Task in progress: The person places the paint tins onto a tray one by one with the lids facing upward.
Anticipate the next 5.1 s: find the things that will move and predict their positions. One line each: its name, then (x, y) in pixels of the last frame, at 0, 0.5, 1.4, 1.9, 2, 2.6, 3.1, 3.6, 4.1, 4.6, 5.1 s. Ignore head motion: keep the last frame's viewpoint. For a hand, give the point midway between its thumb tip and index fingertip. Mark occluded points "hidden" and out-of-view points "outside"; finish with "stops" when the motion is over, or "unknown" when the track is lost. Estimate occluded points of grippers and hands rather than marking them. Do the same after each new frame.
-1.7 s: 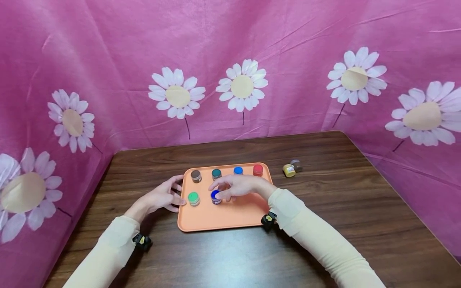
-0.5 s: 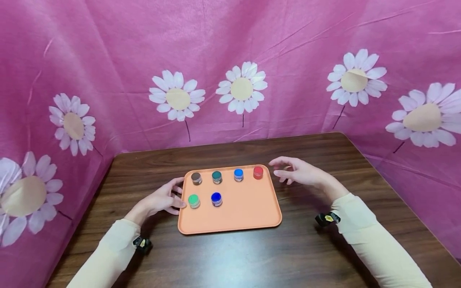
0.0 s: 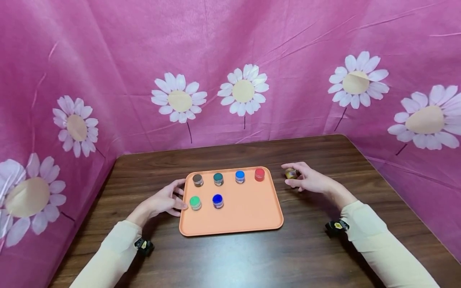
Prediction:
yellow paint tin: (290, 174) (289, 177) (287, 180) (286, 180) (286, 181) (287, 181) (288, 179) (288, 178) (283, 175) (280, 174) (272, 175)
right hand: (290, 176) (288, 181) (287, 184) (288, 186) (288, 186) (288, 186) (289, 184) (289, 179) (286, 179) (283, 178) (275, 179)

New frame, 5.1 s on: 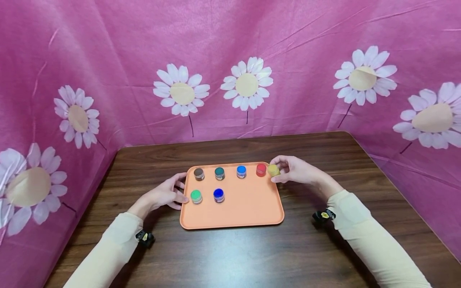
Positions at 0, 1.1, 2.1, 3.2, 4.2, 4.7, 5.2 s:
yellow paint tin: (274, 171) (249, 185) (246, 189) (246, 192) stops
right hand: (277, 176) (252, 189) (248, 193) (247, 193) (248, 192) (272, 169) (309, 150)

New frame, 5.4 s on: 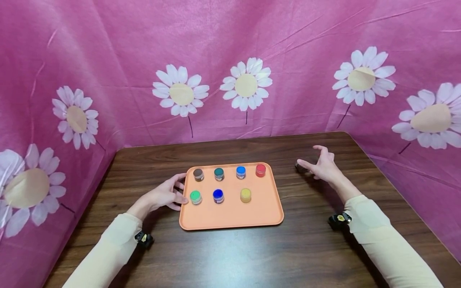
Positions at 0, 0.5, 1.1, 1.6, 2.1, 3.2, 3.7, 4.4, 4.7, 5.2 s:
brown paint tin: (300, 167) (301, 165) (298, 167) (299, 167) (299, 169) (286, 177) (277, 182) (271, 187) stops
right hand: (313, 154) (305, 164) (299, 172) (299, 171) (299, 172) (289, 181) (280, 186) (274, 192) stops

